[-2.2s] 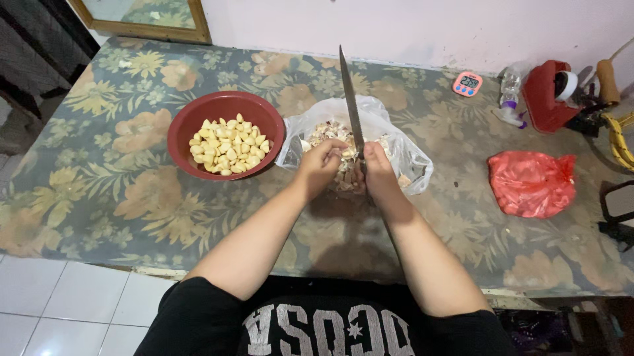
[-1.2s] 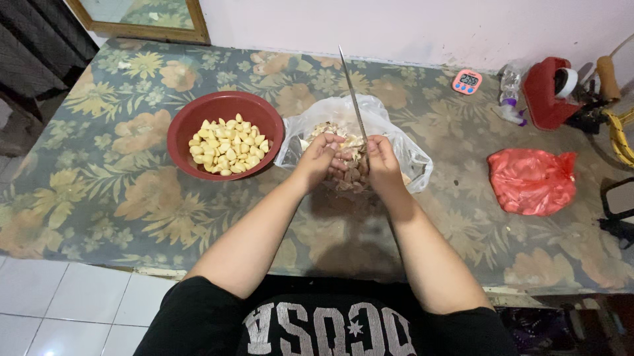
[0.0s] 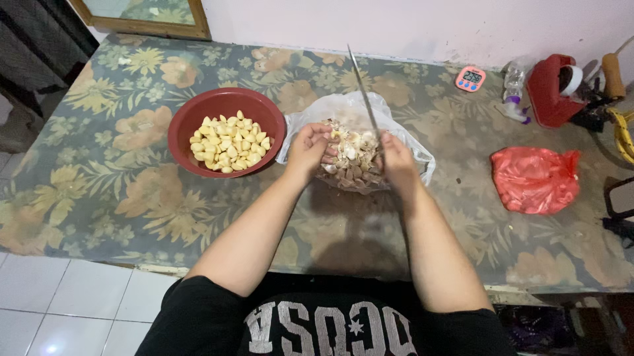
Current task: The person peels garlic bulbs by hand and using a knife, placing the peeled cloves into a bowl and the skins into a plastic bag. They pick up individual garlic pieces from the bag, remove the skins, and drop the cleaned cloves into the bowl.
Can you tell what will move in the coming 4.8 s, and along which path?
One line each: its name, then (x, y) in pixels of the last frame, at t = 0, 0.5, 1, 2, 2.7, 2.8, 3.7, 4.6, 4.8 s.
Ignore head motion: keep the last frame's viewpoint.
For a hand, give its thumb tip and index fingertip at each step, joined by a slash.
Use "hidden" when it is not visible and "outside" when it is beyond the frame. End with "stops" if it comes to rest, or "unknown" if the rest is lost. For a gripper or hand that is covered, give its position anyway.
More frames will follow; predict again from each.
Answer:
long kitchen knife: (371, 115) (400, 144) (410, 127) (361, 115) (359, 118) (356, 117) (407, 136) (335, 134) (335, 132)
garlic clove: hidden hidden (410, 160) (353, 154) (352, 157) (353, 158) (341, 141) (345, 155) (343, 149)
left hand: (327, 137)/(329, 131) (329, 140)/(331, 136) (331, 142)/(334, 133) (350, 157)/(355, 150) (352, 158)/(353, 154) (351, 160)/(352, 157) (342, 143)/(341, 139) (347, 156)/(345, 154) (340, 151)/(340, 147)
right hand: (386, 135)/(374, 132) (405, 175)/(417, 170) (407, 170)/(417, 165) (358, 161)/(358, 157) (352, 163)/(359, 155) (350, 163)/(357, 157) (411, 163)/(418, 164) (360, 162)/(355, 148) (364, 161)/(354, 147)

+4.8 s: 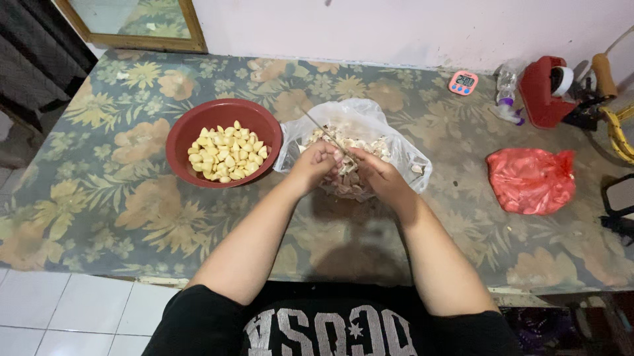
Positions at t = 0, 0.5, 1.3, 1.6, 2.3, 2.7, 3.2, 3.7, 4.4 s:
long kitchen knife: (332, 140) (328, 149) (329, 145) (332, 140) (341, 141) (337, 130) (346, 127) (329, 137) (337, 133)
right hand: (361, 168)/(350, 154) (356, 170)/(347, 154) (351, 167)/(347, 153) (352, 163)/(349, 159) (359, 159)/(355, 159) (362, 158)/(354, 168) (363, 153)/(354, 147) (353, 162)/(345, 149) (358, 158)/(348, 153)

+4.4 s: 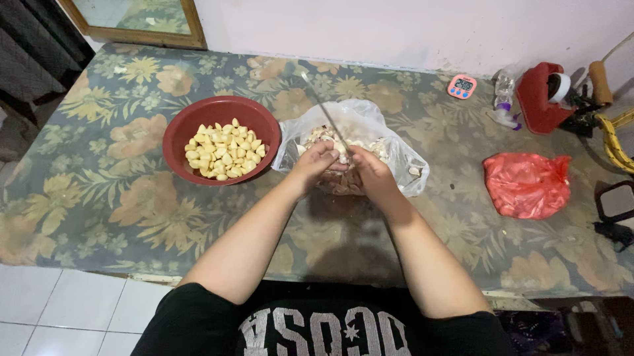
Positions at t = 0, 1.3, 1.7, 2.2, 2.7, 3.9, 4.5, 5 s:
long kitchen knife: (337, 132) (342, 124) (348, 131) (339, 138) (321, 140) (353, 127) (410, 130) (401, 140)
garlic clove: (339, 148) (334, 143) (325, 133) (335, 145) (332, 154) (345, 154) (225, 122) hidden
left hand: (334, 154)/(337, 147) (330, 151)/(330, 140) (326, 141)/(324, 135) (335, 152)/(334, 143) (335, 159)/(334, 161) (343, 162)/(346, 153) (232, 120)/(221, 121) (276, 125)/(283, 115)
right hand: (357, 157)/(347, 152) (361, 156)/(349, 148) (363, 152)/(355, 148) (357, 158)/(353, 148) (345, 164)/(345, 144) (372, 148)/(359, 146) (408, 163)/(415, 164) (407, 166)/(420, 164)

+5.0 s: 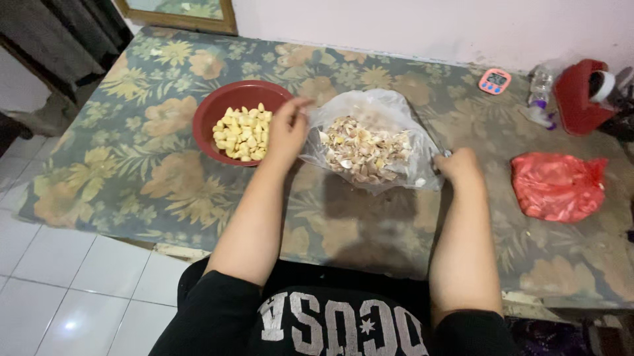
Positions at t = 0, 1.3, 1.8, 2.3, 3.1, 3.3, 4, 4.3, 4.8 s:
long kitchen knife: (429, 135) (395, 115) (359, 128) (355, 127) (373, 116) (382, 114) (377, 117) (369, 123) (375, 118)
garlic clove: hidden (374, 153) (363, 145) (360, 143) (369, 146) (367, 144) (361, 140) (363, 147) (364, 148)
left hand: (303, 112)/(310, 102) (374, 157)/(378, 154) (358, 144)/(361, 139) (357, 143)/(357, 141) (363, 149)/(367, 144) (361, 148)/(364, 138) (359, 141)/(359, 153) (359, 142)/(362, 150) (361, 145)/(364, 149)
right hand: (434, 162)/(447, 162) (378, 150)/(375, 157) (379, 156)/(374, 137) (378, 157)/(373, 138) (389, 144)/(374, 141) (398, 136)/(382, 159) (391, 143)/(382, 140) (387, 147)/(371, 146) (392, 140)/(370, 148)

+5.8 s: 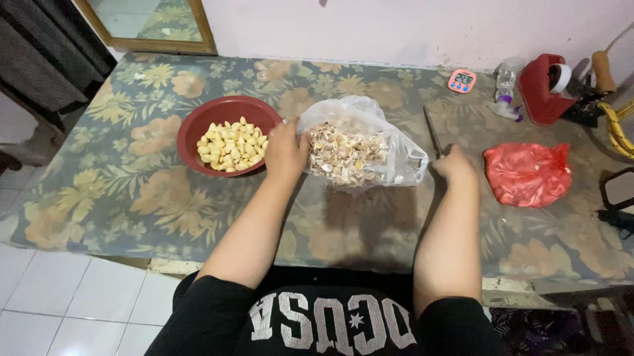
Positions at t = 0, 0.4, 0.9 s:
white plastic bag of garlic skins: (357, 143) (353, 144) (352, 117)
left hand: (306, 133)/(296, 116) (286, 147)/(283, 147) (275, 85)/(284, 88)
right hand: (436, 166)/(448, 155) (409, 169)/(429, 171) (437, 103)/(424, 115)

